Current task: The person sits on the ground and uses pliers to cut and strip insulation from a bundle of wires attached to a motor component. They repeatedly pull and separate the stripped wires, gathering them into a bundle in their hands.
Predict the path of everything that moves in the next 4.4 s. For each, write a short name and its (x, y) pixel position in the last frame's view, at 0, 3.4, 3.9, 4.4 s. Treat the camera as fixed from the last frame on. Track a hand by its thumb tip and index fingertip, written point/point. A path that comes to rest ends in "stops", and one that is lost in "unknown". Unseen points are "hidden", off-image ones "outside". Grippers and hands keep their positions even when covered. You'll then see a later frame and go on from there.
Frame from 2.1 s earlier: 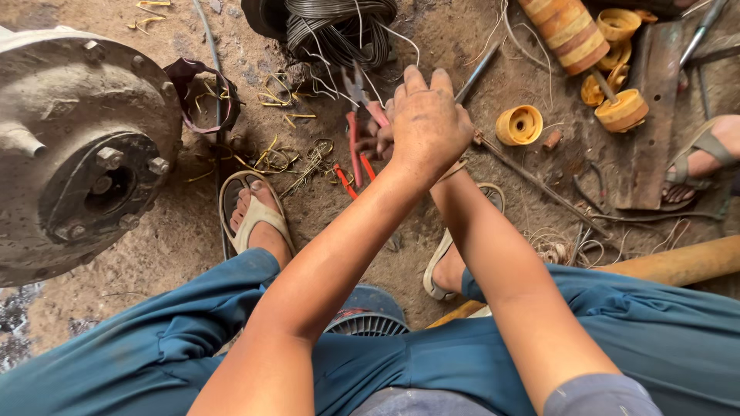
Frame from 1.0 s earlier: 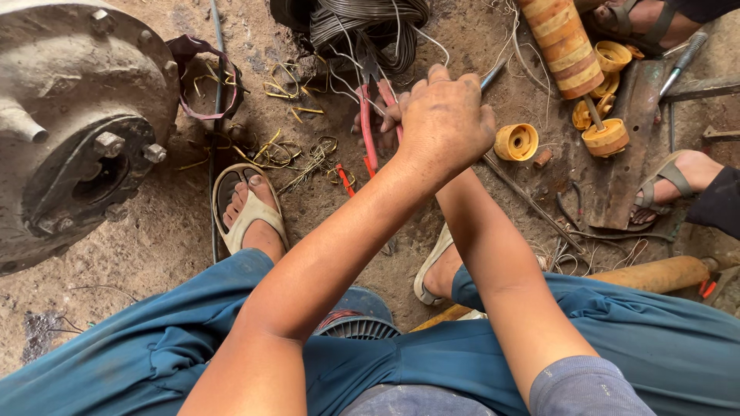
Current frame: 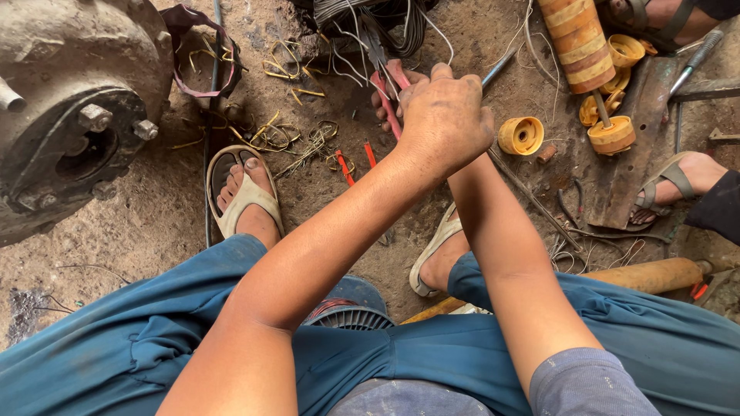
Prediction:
pink-handled pliers: (385, 83) (394, 114) (374, 148) (381, 165)
motor stator with wire windings: (358, 12) hidden outside outside
right hand: (404, 84)/(392, 76) (383, 138)/(378, 130) (377, 167)/(365, 160) (382, 182)/(374, 174)

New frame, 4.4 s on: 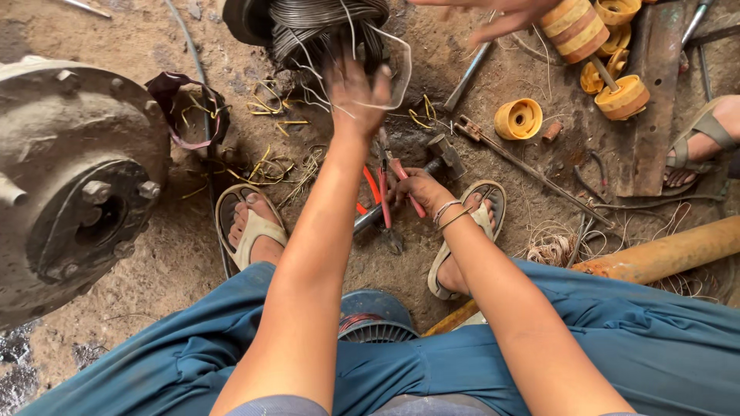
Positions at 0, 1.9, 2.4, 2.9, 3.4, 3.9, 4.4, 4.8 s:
pink-handled pliers: (391, 173) (423, 142) stops
motor stator with wire windings: (310, 21) (295, 48) outside outside outside outside outside outside
left hand: (380, 74)/(339, 42) (297, 166)/(292, 155) (260, 81)/(259, 61) outside outside outside outside outside

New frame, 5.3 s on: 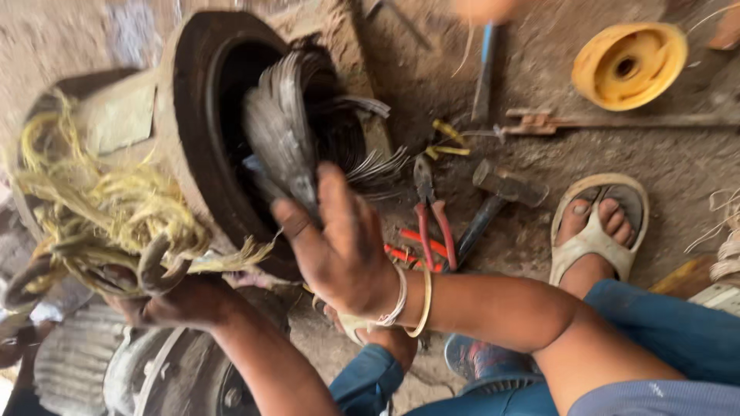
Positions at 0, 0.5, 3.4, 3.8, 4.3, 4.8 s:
orange-handled snips: (416, 251) (416, 251) (416, 251) (430, 249) (386, 301) (342, 287)
motor stator with wire windings: (185, 156) (185, 118) hidden (254, 240) stops
metal-handled hammer: (486, 214) (486, 214) (503, 173) (531, 178) stops
left hand: (142, 259)/(130, 244) (63, 166)/(48, 159) (377, 194)/(375, 176) (438, 239)/(437, 232) (390, 246)/(397, 238) (338, 227)/(356, 222)
right hand: (282, 211)/(305, 200) (295, 262)/(303, 213) (507, 240)/(479, 230) (490, 239)/(488, 225) (388, 156)/(385, 176) (323, 240)/(338, 241)

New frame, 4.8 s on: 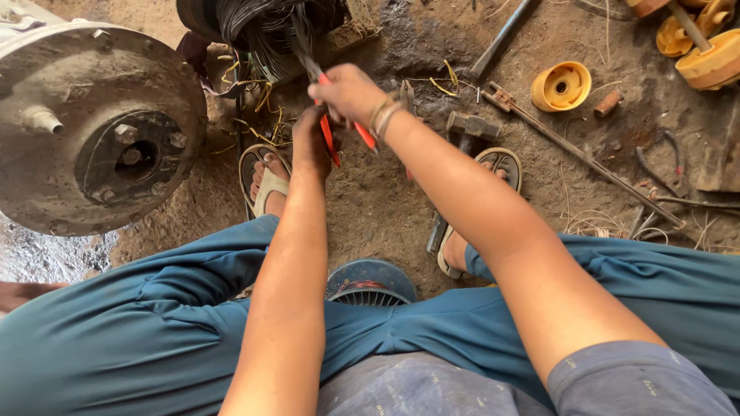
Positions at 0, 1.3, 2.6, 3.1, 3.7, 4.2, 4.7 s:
orange-handled snips: (328, 102) (324, 72) (328, 115) (329, 139) (322, 88) (313, 92) (312, 95)
left hand: (317, 104)/(331, 113) (308, 84)/(324, 88) (344, 122)/(341, 125) (329, 143)/(343, 158) (322, 105)/(329, 110) (306, 103)/(311, 105) (303, 95)/(310, 94)
right hand: (313, 87)/(321, 100) (314, 67)/(316, 69) (340, 139)/(331, 134) (347, 165)/(340, 154) (333, 112)/(325, 102) (316, 119)/(319, 94) (310, 115)/(315, 93)

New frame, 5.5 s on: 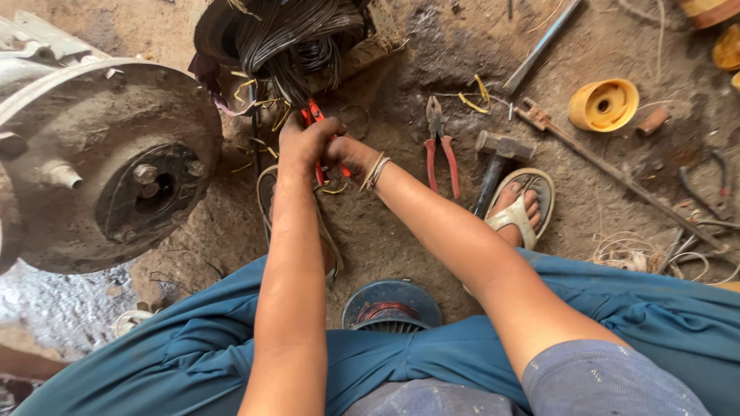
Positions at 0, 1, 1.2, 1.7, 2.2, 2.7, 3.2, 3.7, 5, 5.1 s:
orange-handled snips: (312, 116) (304, 116) (305, 124) (306, 123) (298, 126) (346, 174) (325, 142) (382, 125) (384, 161) (384, 161)
motor stator with wire windings: (287, 29) (287, 29) (287, 29) (287, 29) (287, 29) (287, 29) (287, 29) (287, 29) (284, 41) (280, 47)
left hand: (332, 125)/(319, 117) (343, 120)/(313, 121) (346, 146)/(322, 138) (331, 151)/(331, 147) (327, 155)/(324, 154) (367, 188)/(366, 189) (325, 156)/(342, 162) (375, 148)/(378, 160) (294, 143)/(292, 111) (285, 142)/(287, 124)
right hand: (326, 159)/(322, 158) (304, 159)/(302, 150) (303, 160)/(303, 156) (308, 164)/(303, 157) (305, 160)/(301, 164) (349, 209)/(348, 209) (355, 175)/(346, 162) (419, 140)/(419, 136) (306, 96)/(301, 88) (305, 94)/(299, 85)

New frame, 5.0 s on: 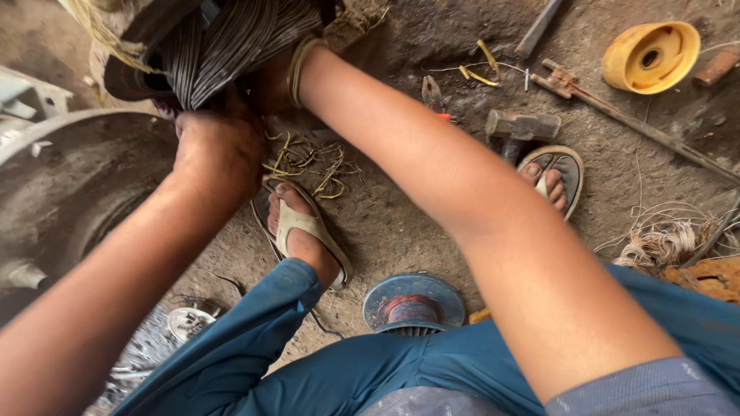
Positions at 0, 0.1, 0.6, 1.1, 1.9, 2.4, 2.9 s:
motor stator with wire windings: (202, 35) (197, 44) (122, 26) outside (97, 153) (179, 79) (125, 43)
left hand: (250, 160)/(240, 118) (239, 160)/(238, 133) (210, 162)/(210, 146) (200, 170)/(202, 138) (236, 164)/(238, 142) (262, 134)/(260, 122) (277, 145)/(274, 142)
right hand: (253, 94)/(247, 82) (251, 91)/(244, 79) (261, 110)/(257, 92) (254, 152)/(215, 123) (261, 71)/(256, 51) unknown

